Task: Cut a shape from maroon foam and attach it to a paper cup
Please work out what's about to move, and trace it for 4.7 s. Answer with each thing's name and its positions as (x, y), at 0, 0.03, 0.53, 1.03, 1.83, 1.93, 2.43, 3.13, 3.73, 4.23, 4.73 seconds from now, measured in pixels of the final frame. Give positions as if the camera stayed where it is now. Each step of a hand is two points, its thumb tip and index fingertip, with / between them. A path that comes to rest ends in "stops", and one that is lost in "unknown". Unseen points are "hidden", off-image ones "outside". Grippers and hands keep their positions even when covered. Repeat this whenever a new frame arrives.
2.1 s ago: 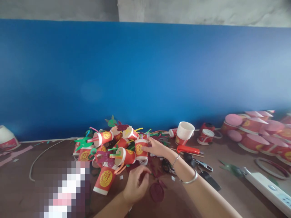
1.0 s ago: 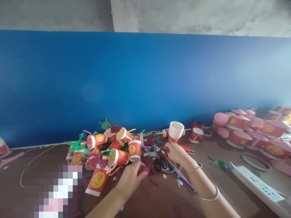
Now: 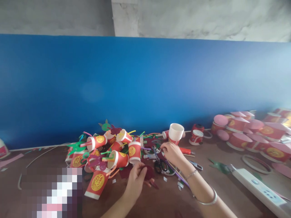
maroon foam cutout: (147, 173) (146, 173) (144, 171) (143, 169) (137, 172) (136, 171) (132, 170) (131, 170) (136, 172) stops
thin roll of white tape: hidden hidden hidden (172, 159) (146, 155) (146, 155) (142, 156) (145, 157) (147, 155) stops
left hand: (148, 167)/(146, 169) (147, 166)/(145, 168) (147, 169)/(146, 168) (146, 172)/(143, 162) (139, 168)/(137, 171) (139, 168)/(138, 164) (138, 165)/(134, 153) (135, 165)/(131, 153) (140, 170)/(142, 159) (139, 169)/(142, 162) (140, 169)/(143, 163)
right hand: (165, 149)/(160, 150) (164, 149)/(159, 150) (175, 174)/(170, 172) (175, 159)/(174, 163) (149, 163)/(146, 161) (148, 162)/(144, 160) (149, 170)/(145, 175) (145, 158)/(148, 165) (148, 165)/(148, 167) stops

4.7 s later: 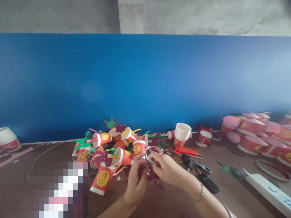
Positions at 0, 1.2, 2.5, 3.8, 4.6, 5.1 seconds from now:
thin roll of white tape: (153, 154) (155, 167) (155, 167) (149, 150) (147, 154) (147, 155)
left hand: (145, 168)/(148, 162) (150, 169)/(149, 168) (150, 168)/(149, 170) (146, 165)/(145, 163) (144, 163)/(144, 167) (143, 164)/(144, 171)
right hand: (155, 164)/(154, 167) (157, 170)/(156, 175) (157, 171)/(156, 175) (151, 161)/(149, 165) (150, 162)/(150, 172) (148, 162)/(149, 175)

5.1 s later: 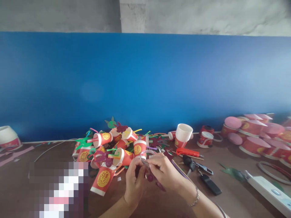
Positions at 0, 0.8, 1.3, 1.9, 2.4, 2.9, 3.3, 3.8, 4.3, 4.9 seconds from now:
red paper cup with green and purple straws: (140, 148) (140, 148) (141, 151) (162, 165) (155, 180) (155, 179) (155, 180) (162, 194) (161, 189) (163, 191)
thin roll of white tape: (149, 156) hidden hidden hidden (167, 149) stops
left hand: (144, 164)/(145, 171) (138, 160)/(140, 165) (137, 157)/(139, 163) (133, 156)/(134, 160) (146, 161)/(146, 165) (147, 163)/(147, 166) (147, 162)/(147, 164) (152, 168)/(145, 158) (150, 164)/(141, 151) (153, 167)/(144, 154)
right hand: (149, 163)/(150, 176) (164, 148)/(160, 143) (142, 141)/(143, 144) (164, 156)/(167, 160) (156, 166)/(153, 172) (152, 161)/(150, 160) (152, 160)/(151, 161) (148, 155)/(149, 158) (151, 164)/(154, 167) (156, 165)/(156, 169)

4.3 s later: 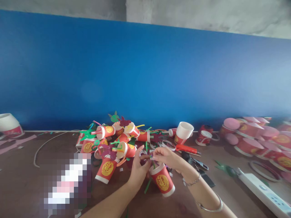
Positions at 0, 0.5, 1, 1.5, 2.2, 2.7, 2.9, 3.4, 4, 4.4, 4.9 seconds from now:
left hand: (152, 158)/(142, 146) (154, 160)/(146, 148) (154, 159)/(148, 150) (154, 159)/(147, 150) (155, 159)/(153, 165) (154, 159)/(153, 164) (154, 159)/(153, 165) (152, 158)/(150, 163) (154, 159)/(151, 160) stops

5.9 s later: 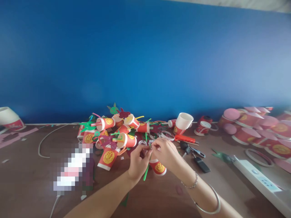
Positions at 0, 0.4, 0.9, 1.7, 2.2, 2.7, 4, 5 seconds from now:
red paper cup with green and purple straws: (158, 167) (158, 166) (159, 163) (160, 164) (159, 166) (160, 168) (160, 178) (157, 171)
maroon foam cutout: (143, 153) (143, 153) (143, 150) (143, 152) (143, 152) (143, 151) (147, 146) (152, 146)
left hand: (150, 150)/(150, 150) (149, 151)/(150, 150) (151, 148)/(148, 143) (153, 150)/(152, 150) (150, 148)/(150, 152) (151, 148)/(150, 152) (156, 152)/(151, 140) (154, 146)/(153, 148)
right hand: (156, 147)/(154, 151) (156, 147)/(154, 152) (156, 143)/(155, 146) (154, 145)/(151, 147) (154, 147)/(152, 149) (152, 147)/(151, 149) (151, 144)/(151, 144) (155, 146)/(151, 142)

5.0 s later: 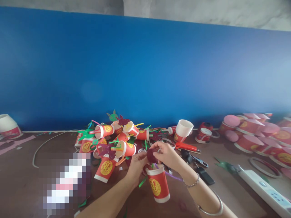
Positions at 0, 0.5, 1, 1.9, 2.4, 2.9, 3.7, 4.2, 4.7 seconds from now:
left hand: (154, 155)/(153, 157) (147, 151)/(150, 159) (156, 162)/(153, 153) (156, 163)/(153, 155) (156, 163)/(154, 155) (157, 163)/(154, 154) (157, 160)/(154, 155) (155, 156)/(153, 154) (154, 155)/(152, 154)
right hand: (155, 155)/(151, 151) (156, 153)/(152, 150) (155, 152)/(152, 148) (154, 151)/(152, 148) (153, 152)/(151, 148) (153, 151)/(151, 148) (153, 151)/(153, 148) (152, 152)/(153, 149) (150, 150)/(150, 152)

